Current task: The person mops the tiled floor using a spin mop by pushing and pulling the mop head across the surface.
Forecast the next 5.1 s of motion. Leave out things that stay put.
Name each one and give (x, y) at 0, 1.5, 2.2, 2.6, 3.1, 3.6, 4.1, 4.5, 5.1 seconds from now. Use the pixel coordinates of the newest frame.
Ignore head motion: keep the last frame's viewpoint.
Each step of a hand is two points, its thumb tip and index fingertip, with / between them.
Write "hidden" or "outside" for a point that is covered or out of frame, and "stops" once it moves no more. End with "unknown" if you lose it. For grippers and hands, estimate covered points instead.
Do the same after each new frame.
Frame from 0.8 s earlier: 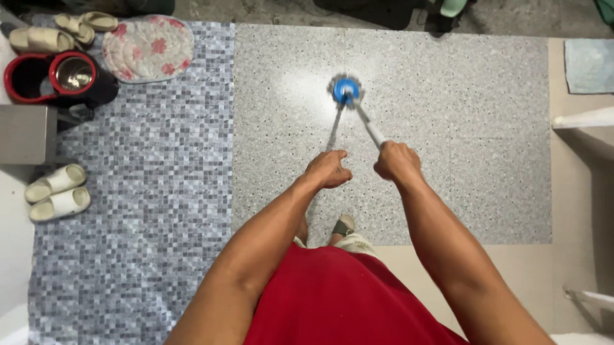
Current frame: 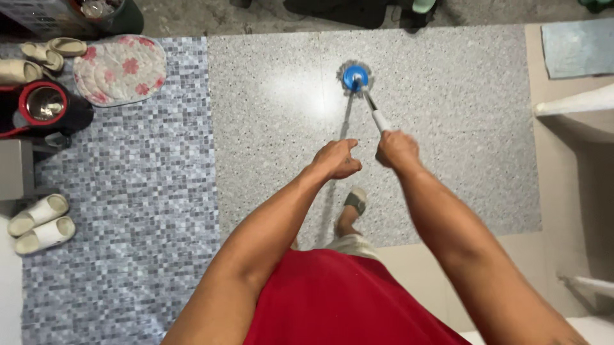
spin mop with blue round head: (368, 98) (378, 81) (357, 67) (380, 133) (405, 110) (411, 109) (403, 118) (407, 115) (419, 85)
left hand: (355, 168)/(353, 144) (365, 164)/(361, 142) (353, 160)/(346, 139) (364, 159)/(361, 137) (388, 173)/(389, 150) (387, 174)/(389, 154) (388, 178)/(389, 158) (386, 177)/(386, 156) (379, 181)/(379, 160)
right hand: (387, 142)/(390, 142) (390, 140)/(391, 138) (376, 116)/(376, 117) (403, 184)/(407, 183) (413, 175)/(415, 170) (416, 177)/(419, 170) (431, 179)/(429, 167) (416, 180)/(417, 172) (426, 133)/(426, 130)

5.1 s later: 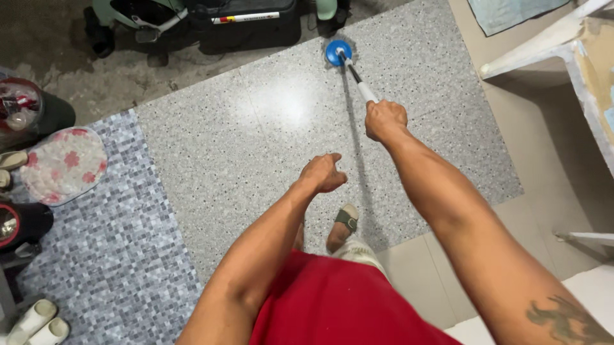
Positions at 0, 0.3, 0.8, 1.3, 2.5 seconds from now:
spin mop with blue round head: (353, 72) (347, 111) (346, 79) (360, 128) (449, 125)
left hand: (340, 178)/(336, 156) (341, 171)/(338, 149) (335, 171)/(333, 150) (344, 175)/(346, 155) (408, 174)/(409, 157)
right hand: (374, 117)/(375, 112) (372, 163)/(373, 161) (368, 128)/(369, 129) (377, 181)/(378, 182) (468, 177)/(466, 169)

